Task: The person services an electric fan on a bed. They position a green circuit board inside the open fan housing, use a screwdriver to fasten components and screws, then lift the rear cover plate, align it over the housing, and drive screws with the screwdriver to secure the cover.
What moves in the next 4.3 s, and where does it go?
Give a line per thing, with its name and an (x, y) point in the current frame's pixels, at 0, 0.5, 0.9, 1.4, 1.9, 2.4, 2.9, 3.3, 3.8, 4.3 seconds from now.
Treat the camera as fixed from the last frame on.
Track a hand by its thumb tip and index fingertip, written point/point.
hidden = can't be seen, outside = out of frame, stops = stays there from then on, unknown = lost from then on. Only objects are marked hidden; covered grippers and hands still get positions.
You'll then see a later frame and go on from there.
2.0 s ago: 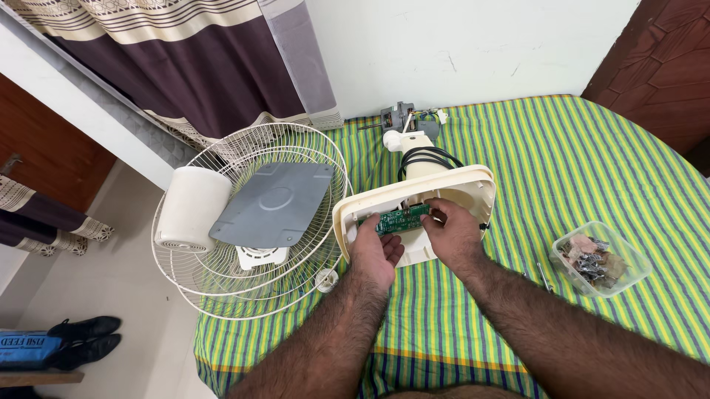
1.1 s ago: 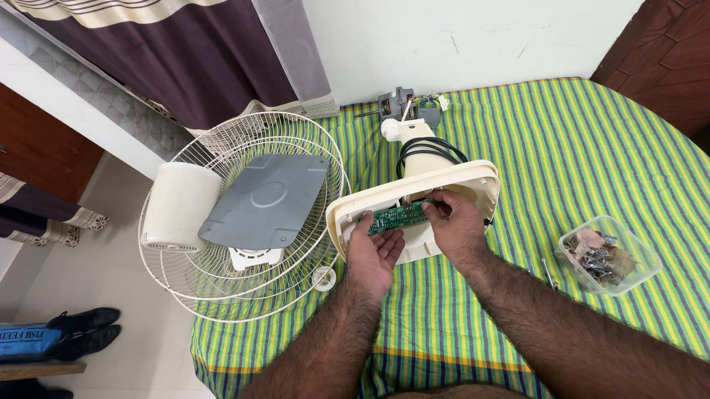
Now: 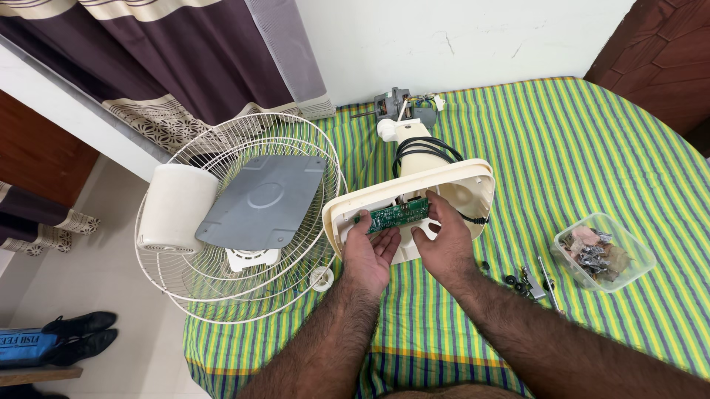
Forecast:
green circuit board: (397, 214) (397, 225) (397, 226) (396, 225) (395, 225) (395, 237) (388, 244) (388, 244) (394, 237) (400, 223)
left hand: (364, 212)/(379, 224) (368, 226)/(373, 233) (367, 234)/(377, 234) (367, 233)/(378, 233) (367, 234)/(379, 233) (378, 249)/(377, 227) (383, 254)/(377, 233) (383, 253)/(375, 232) (380, 247)/(377, 230) (364, 223)/(372, 229)
right hand: (414, 231)/(428, 194) (421, 232)/(429, 212) (424, 232)/(431, 215) (422, 231)/(430, 217) (420, 232)/(427, 204) (417, 239)/(422, 214) (401, 246)/(395, 237) (405, 243)/(400, 235) (423, 211)/(415, 205) (437, 210)/(441, 200)

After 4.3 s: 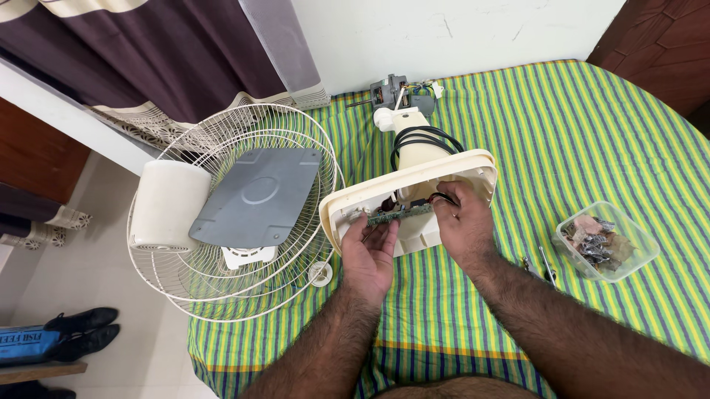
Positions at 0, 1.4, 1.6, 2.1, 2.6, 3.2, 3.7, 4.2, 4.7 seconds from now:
green circuit board: (399, 214) (375, 220) (378, 221) (389, 226) (396, 222) (386, 224) (394, 221) stops
right hand: (437, 200)/(440, 190) (392, 215)/(406, 212) (398, 202)/(401, 211) (395, 192)/(405, 192) (421, 174)/(417, 171) (391, 209)/(392, 190) (388, 216)/(394, 206) (398, 187)/(397, 184) (417, 227)/(414, 200)

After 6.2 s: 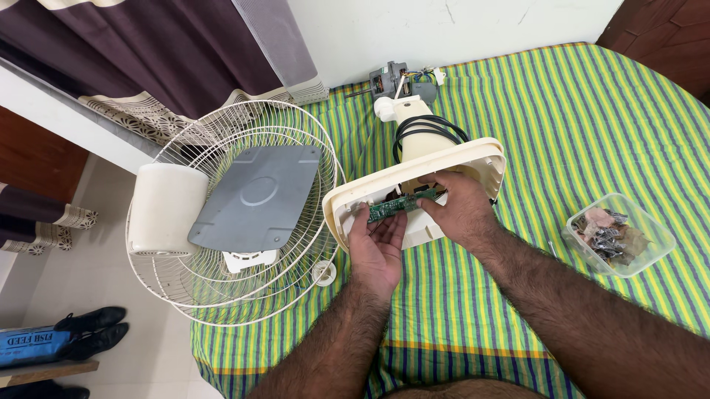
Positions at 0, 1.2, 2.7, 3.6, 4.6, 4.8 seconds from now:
red-handled screwdriver: (552, 249) (552, 249) (552, 287) (534, 286) (445, 251) (447, 260)
small metal screw: hidden hidden hidden (466, 255) (398, 191) (407, 195)
left hand: (361, 205)/(382, 214) (355, 198)/(371, 204) (460, 253)/(464, 251) (460, 263)/(462, 265) (393, 192)/(399, 192) (401, 194)/(409, 195)
right hand: (419, 206)/(424, 184) (420, 206)/(424, 172) (536, 301)/(561, 293) (520, 301)/(532, 294) (468, 253)/(471, 243) (466, 263)/(469, 252)

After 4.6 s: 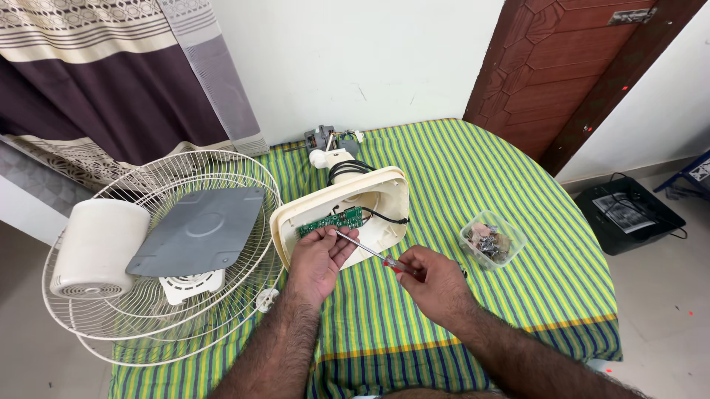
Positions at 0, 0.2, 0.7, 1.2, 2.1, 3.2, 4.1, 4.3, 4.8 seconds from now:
red-handled screwdriver: (377, 256) (381, 262) (363, 252) (360, 250) (366, 263) (361, 251) stops
small metal screw: (335, 231) (343, 234) (344, 223) (344, 220) (342, 218) stops
left hand: (331, 231)/(336, 231) (338, 233)/(345, 234) (339, 223)/(343, 223) (338, 225)/(343, 225) (358, 233)/(361, 244) (372, 244)/(362, 257) (364, 245)/(359, 254) (354, 247)/(365, 247) (359, 249)/(363, 250)
right hand: (399, 275)/(400, 266) (398, 283)/(400, 274) (368, 273)/(378, 273) (368, 273)/(375, 273) (374, 260)/(376, 270) (367, 273)/(381, 272) (366, 275)/(378, 269) (375, 268)/(382, 264) (377, 266)/(377, 269)

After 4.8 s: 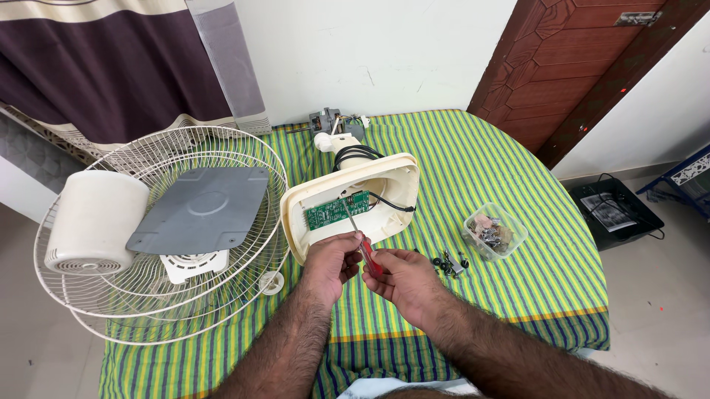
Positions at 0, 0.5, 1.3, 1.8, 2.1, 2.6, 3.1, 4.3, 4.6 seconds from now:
red-handled screwdriver: (361, 237) (355, 237) (366, 255) (420, 293) (429, 291) (405, 280) (362, 268) (349, 272) (338, 271)
small metal screw: hidden hidden hidden hidden (388, 272) (373, 254) (326, 233) (316, 238) (314, 236)
left hand: (359, 235)/(363, 237) (354, 238)/(355, 237) (370, 265)/(368, 263) (382, 274)/(383, 270) (385, 274)/(385, 271) (370, 252)/(368, 249) (321, 233)/(323, 230) (311, 239)/(316, 239) (309, 238)/(315, 238)
right hand: (377, 253)/(376, 256) (373, 255)/(367, 257) (377, 279)/(371, 278) (418, 305)/(417, 307) (430, 306)/(428, 307) (409, 299)/(408, 297) (373, 289)/(373, 282) (359, 288)/(358, 289) (344, 285)/(345, 293)

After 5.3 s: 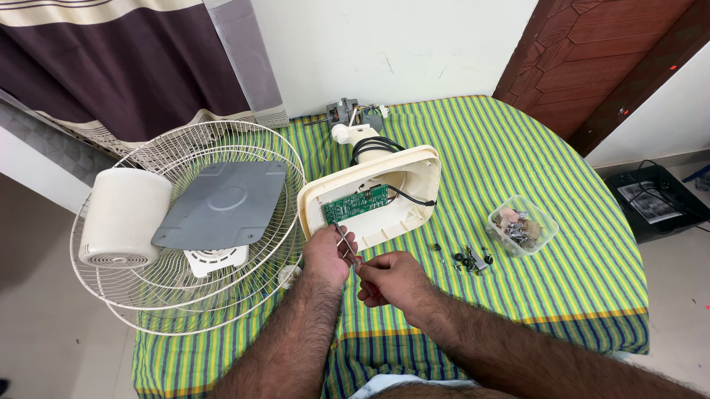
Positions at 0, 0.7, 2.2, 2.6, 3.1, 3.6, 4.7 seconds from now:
left hand: (331, 229)/(337, 229) (345, 248)/(356, 244) (358, 248)/(355, 261) (349, 245)/(362, 253) (356, 245)/(356, 254) (350, 250)/(360, 247) (351, 250)/(355, 253)
right hand: (359, 268)/(358, 277) (369, 262)/(357, 268) (355, 268)/(367, 270) (371, 266)/(375, 260) (357, 272)/(366, 271) (373, 262)/(358, 275) (359, 268)/(366, 273)

